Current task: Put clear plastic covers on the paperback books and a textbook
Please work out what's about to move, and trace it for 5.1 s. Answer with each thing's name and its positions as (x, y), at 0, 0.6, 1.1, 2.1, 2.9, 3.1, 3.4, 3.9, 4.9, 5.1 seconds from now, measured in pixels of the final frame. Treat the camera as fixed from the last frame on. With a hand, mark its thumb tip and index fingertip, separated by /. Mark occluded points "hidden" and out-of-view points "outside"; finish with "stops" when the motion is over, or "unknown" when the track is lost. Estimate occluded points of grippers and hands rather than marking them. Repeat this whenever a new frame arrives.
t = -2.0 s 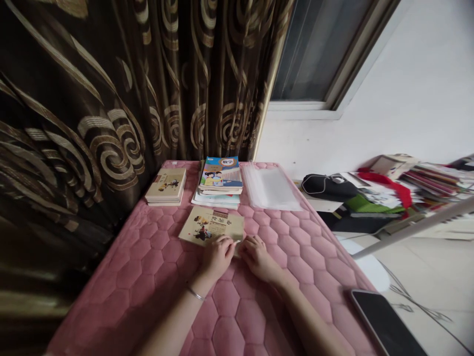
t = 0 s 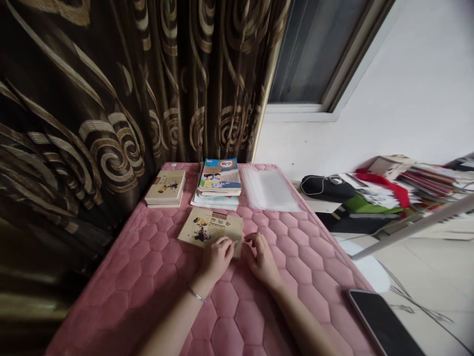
right hand: (246, 245)/(242, 243) (239, 242)/(236, 245) (239, 242)/(236, 246) (243, 250)/(241, 257) (245, 253)/(239, 255) (245, 252)/(240, 255) (244, 249)/(239, 250) (241, 246)/(236, 244) (244, 253)/(241, 257) (245, 253)/(240, 256)

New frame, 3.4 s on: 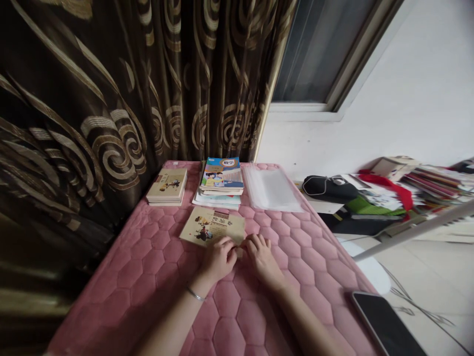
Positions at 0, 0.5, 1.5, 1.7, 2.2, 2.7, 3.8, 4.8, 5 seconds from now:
right hand: (246, 248)/(241, 249) (244, 246)/(238, 244) (246, 252)/(243, 257) (247, 253)/(242, 256) (247, 249)/(242, 251) (243, 246)/(239, 243) (246, 252)/(245, 261) (246, 250)/(243, 256) (246, 248)/(244, 255)

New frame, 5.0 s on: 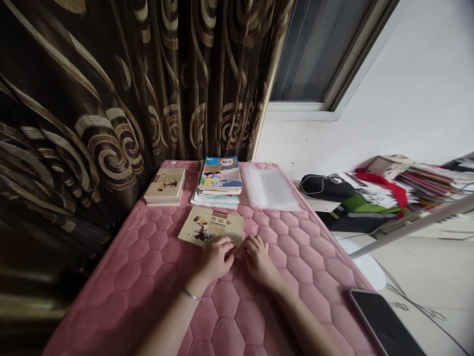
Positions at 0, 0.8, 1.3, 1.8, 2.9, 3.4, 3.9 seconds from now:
left hand: (230, 253)/(238, 248) (230, 248)/(236, 249) (232, 248)/(239, 249) (231, 249)/(239, 251) (232, 254)/(238, 261) (192, 232)/(185, 236) (194, 230)/(185, 229)
right hand: (245, 248)/(242, 255) (242, 245)/(235, 247) (246, 257)/(239, 258) (245, 254)/(242, 258) (246, 259)/(242, 262) (241, 259)/(237, 263) (247, 256)/(240, 258)

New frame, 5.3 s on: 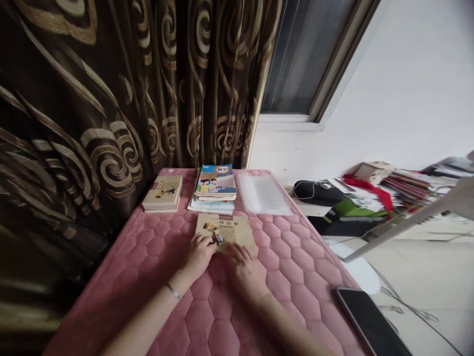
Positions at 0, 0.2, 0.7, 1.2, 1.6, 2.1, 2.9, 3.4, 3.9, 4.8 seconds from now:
left hand: (214, 248)/(217, 249) (211, 247)/(213, 251) (186, 244)/(192, 245) (211, 248)/(212, 253) (206, 255)/(207, 249) (215, 246)/(224, 244) (206, 237)/(213, 238) (216, 266)/(220, 266) (201, 265)/(206, 269) (205, 264)/(211, 267)
right hand: (232, 260)/(224, 252) (229, 257)/(220, 252) (256, 254)/(248, 254) (244, 252)/(240, 257) (254, 248)/(249, 249) (231, 220)/(236, 224) (242, 240)/(241, 234) (223, 269)/(221, 268) (247, 271)/(242, 270) (252, 273)/(238, 267)

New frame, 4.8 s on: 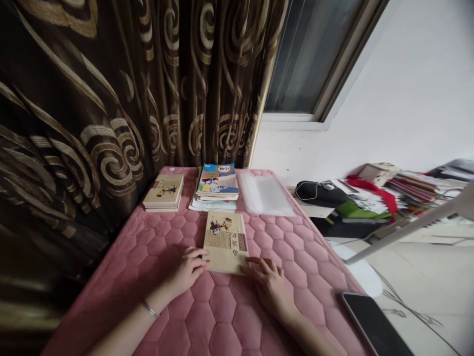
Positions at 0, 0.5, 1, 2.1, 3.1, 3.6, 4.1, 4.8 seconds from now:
tan illustrated paperback book: (226, 241) (225, 242) (228, 252) (236, 226) (234, 225) (229, 243) (228, 247) (172, 197)
left hand: (206, 265)/(211, 269) (215, 241)/(207, 243) unknown
right hand: (253, 275)/(239, 269) (243, 253)/(238, 260) (227, 235)/(214, 215) (252, 227)/(246, 221) (250, 217)/(245, 224) unknown

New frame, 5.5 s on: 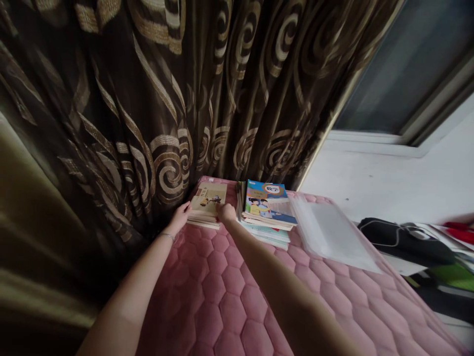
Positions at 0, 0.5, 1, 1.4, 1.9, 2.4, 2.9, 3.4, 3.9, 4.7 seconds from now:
clear plastic book cover: (333, 232) (333, 232) (333, 232) (333, 232) (333, 232) (331, 225) (331, 226) (346, 325) (324, 336) (314, 336)
left hand: (193, 208)/(192, 202) (191, 212)/(190, 202) (189, 212)/(189, 202) (191, 221)/(187, 209) (255, 278)/(259, 269) (260, 279)/(263, 272) (258, 278)/(264, 273) (248, 269)/(254, 268) (269, 287)/(265, 271) (270, 290)/(268, 279)

